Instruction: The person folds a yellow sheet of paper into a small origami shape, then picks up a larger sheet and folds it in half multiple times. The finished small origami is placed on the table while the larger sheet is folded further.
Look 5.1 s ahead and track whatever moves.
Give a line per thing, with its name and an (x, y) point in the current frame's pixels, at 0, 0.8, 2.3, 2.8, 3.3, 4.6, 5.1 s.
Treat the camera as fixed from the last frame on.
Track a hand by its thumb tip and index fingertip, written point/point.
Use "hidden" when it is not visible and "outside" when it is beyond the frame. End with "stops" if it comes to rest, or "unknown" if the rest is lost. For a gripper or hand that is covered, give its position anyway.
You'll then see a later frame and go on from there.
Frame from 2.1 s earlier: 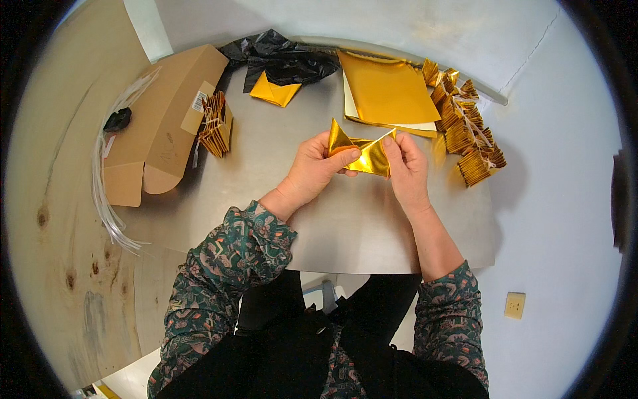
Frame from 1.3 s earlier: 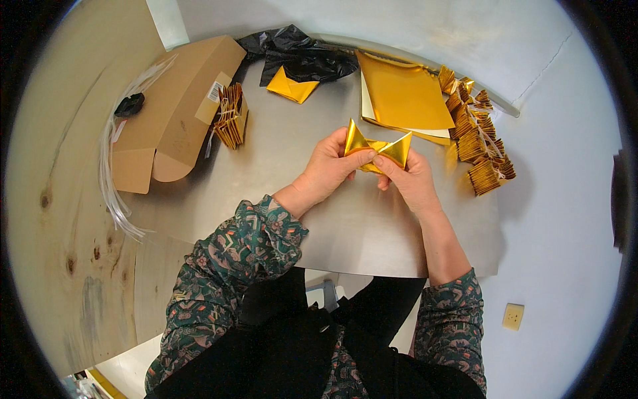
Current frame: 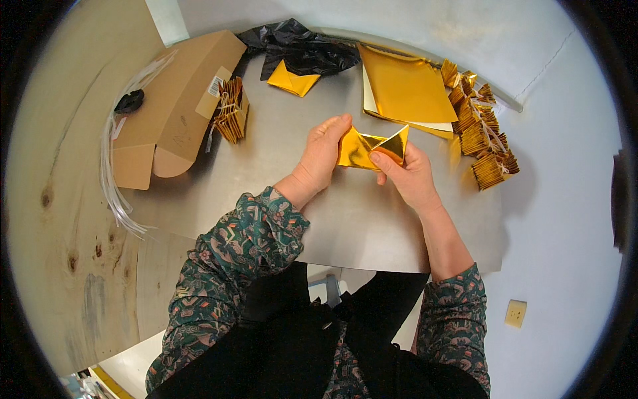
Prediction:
folded gold paper origami ingot: (371, 151) (376, 141) (371, 127) (366, 133) (377, 136) (370, 123) (367, 118)
left hand: (347, 116)/(354, 134) (371, 139)/(372, 137) (370, 145)/(373, 133) (366, 140)/(366, 131) (362, 129)/(366, 134) (373, 148)/(374, 133) (373, 144)/(376, 135)
right hand: (372, 156)/(372, 152) (392, 139)/(385, 139) (387, 147)/(379, 125) (383, 151)/(386, 135) (388, 150)/(395, 148) (388, 144)/(390, 133) (383, 146)/(381, 142)

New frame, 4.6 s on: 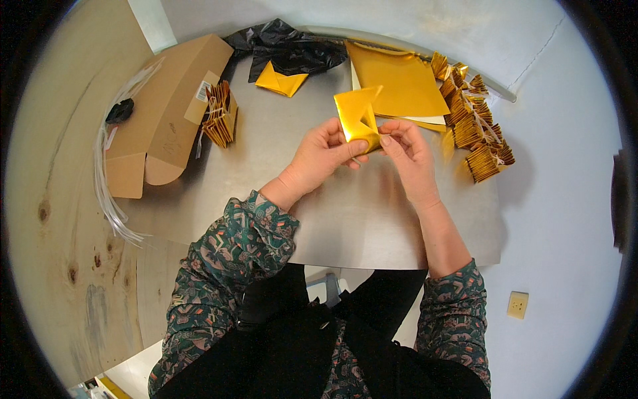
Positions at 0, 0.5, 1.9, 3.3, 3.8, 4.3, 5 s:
folded gold paper origami ingot: (360, 121) (356, 115) (355, 124) (300, 82) (300, 85) (321, 115) (322, 118)
folded gold paper origami ingot: (280, 81) (280, 81) (280, 81) (278, 78) (284, 93) (320, 126) (322, 129)
left hand: (364, 145)/(364, 130) (363, 141)/(366, 132) (370, 144)/(375, 139) (274, 84)/(271, 83) (279, 91)/(281, 95) (299, 118)/(301, 119) (296, 120)/(299, 122)
right hand: (378, 140)/(381, 129) (374, 143)/(371, 139) (390, 129)/(383, 144) (316, 87)/(320, 93) (318, 80)/(323, 84) (351, 102)/(351, 112) (347, 105)/(349, 115)

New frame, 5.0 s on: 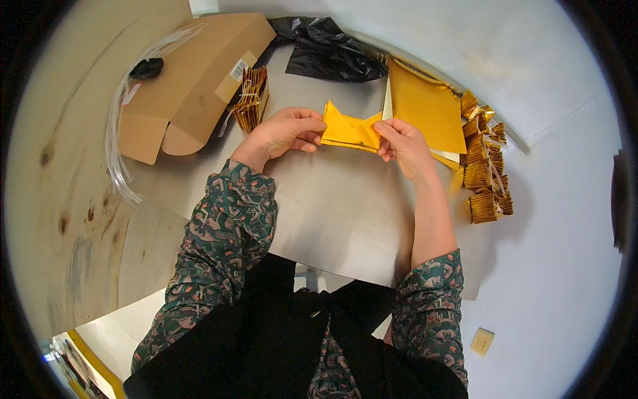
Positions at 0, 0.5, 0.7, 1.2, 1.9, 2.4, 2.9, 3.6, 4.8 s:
folded gold paper origami ingot: (351, 129) (347, 131) (346, 131) (341, 126) (332, 76) (337, 85) stops
folded gold paper origami ingot: (349, 140) (346, 142) (344, 142) (337, 132) (334, 80) (340, 86) stops
large gold foil paper sheet: (427, 107) (427, 107) (427, 107) (427, 107) (427, 107) (424, 109) (435, 110) (378, 190) (371, 215)
left hand: (324, 122)/(326, 124) (321, 122)/(322, 125) (320, 123)/(322, 125) (317, 118)/(320, 117) (311, 82)/(304, 79) (304, 85)/(297, 78) (299, 83)/(293, 78) (328, 173)/(332, 145) (341, 173)/(342, 139)
right hand: (376, 121)/(375, 131) (371, 124)/(372, 133) (370, 125)/(370, 133) (364, 125)/(363, 131) (394, 125)/(400, 115) (387, 135)/(396, 128) (420, 127)/(421, 125) (450, 185)/(441, 181) (345, 269)/(361, 230)

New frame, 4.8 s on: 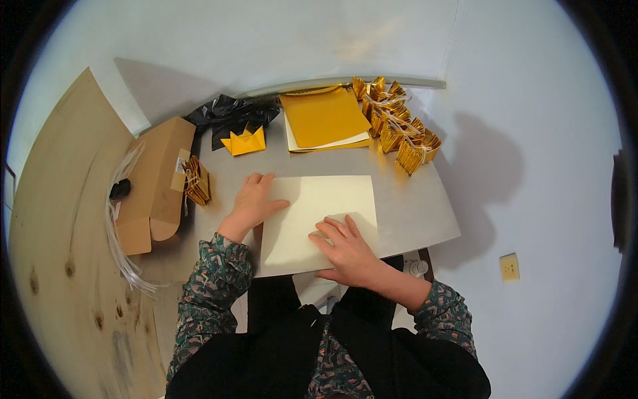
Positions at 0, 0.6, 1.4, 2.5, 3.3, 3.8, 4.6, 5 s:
large gold foil paper sheet: (318, 221) (321, 213) (326, 224) (331, 241) (331, 245) (331, 246) (312, 221) (312, 220)
left hand: (283, 203)/(272, 178) (286, 202)/(285, 180) (297, 227)/(314, 195) (313, 214)/(306, 206) (311, 210)/(310, 211) (308, 210)/(301, 212) (231, 186)/(233, 192) (226, 191)/(232, 197)
right hand: (321, 274)/(313, 236) (325, 259)/(323, 250) (363, 223)/(365, 216) (341, 227)/(345, 217) (343, 231)/(345, 225) (339, 233)/(343, 228) (390, 222)/(388, 220) (391, 217)/(389, 212)

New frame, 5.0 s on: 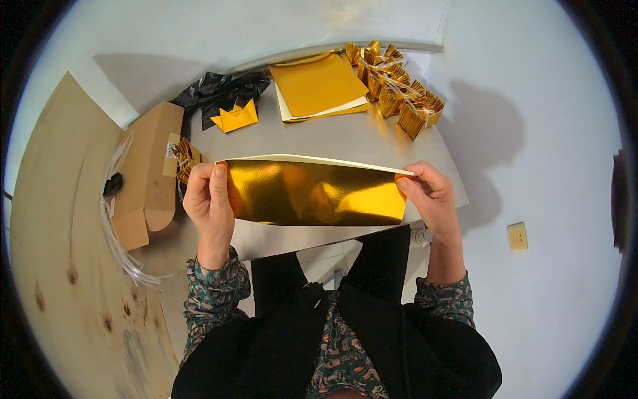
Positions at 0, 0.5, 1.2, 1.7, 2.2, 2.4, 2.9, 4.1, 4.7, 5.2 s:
large gold foil paper sheet: (314, 192) (313, 196) (312, 201) (321, 197) (330, 190) (335, 182) (332, 189) (334, 195) (334, 193) (337, 190)
left hand: (219, 169)/(226, 175) (216, 171)/(223, 178) (215, 179)/(226, 185) (241, 180)/(244, 187) (260, 164)/(261, 179) (275, 161)/(271, 172) (282, 170)/(274, 174) (287, 175)/(275, 181) (282, 174)/(275, 174) (287, 174)/(299, 172)
right hand: (397, 183)/(396, 178) (399, 183)/(397, 183) (399, 185)/(397, 186) (414, 177)/(414, 182) (403, 167)/(406, 176) (390, 160)/(395, 170) (387, 168)/(394, 171) (397, 177)/(401, 177) (394, 176)/(399, 175) (389, 172)/(394, 165)

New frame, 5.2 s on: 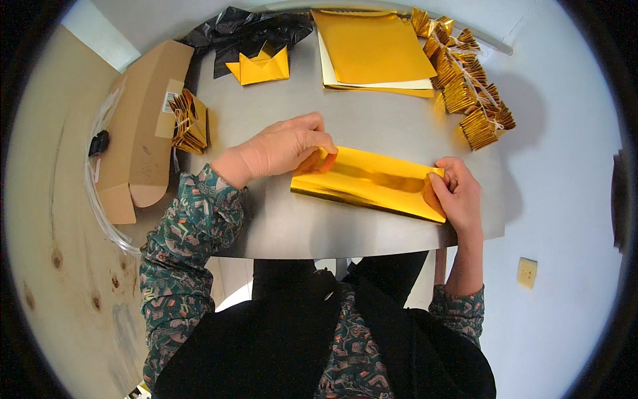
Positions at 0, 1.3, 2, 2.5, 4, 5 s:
left hand: (314, 151)/(330, 151) (345, 182)/(333, 145) (344, 188)/(336, 147) (320, 202)/(334, 150) (303, 193)/(336, 148) (304, 175)/(335, 150)
right hand: (434, 176)/(441, 170) (432, 162)/(439, 151) (349, 179)/(348, 155) (346, 188)/(341, 159) (323, 205)/(317, 178) (316, 212)/(297, 195)

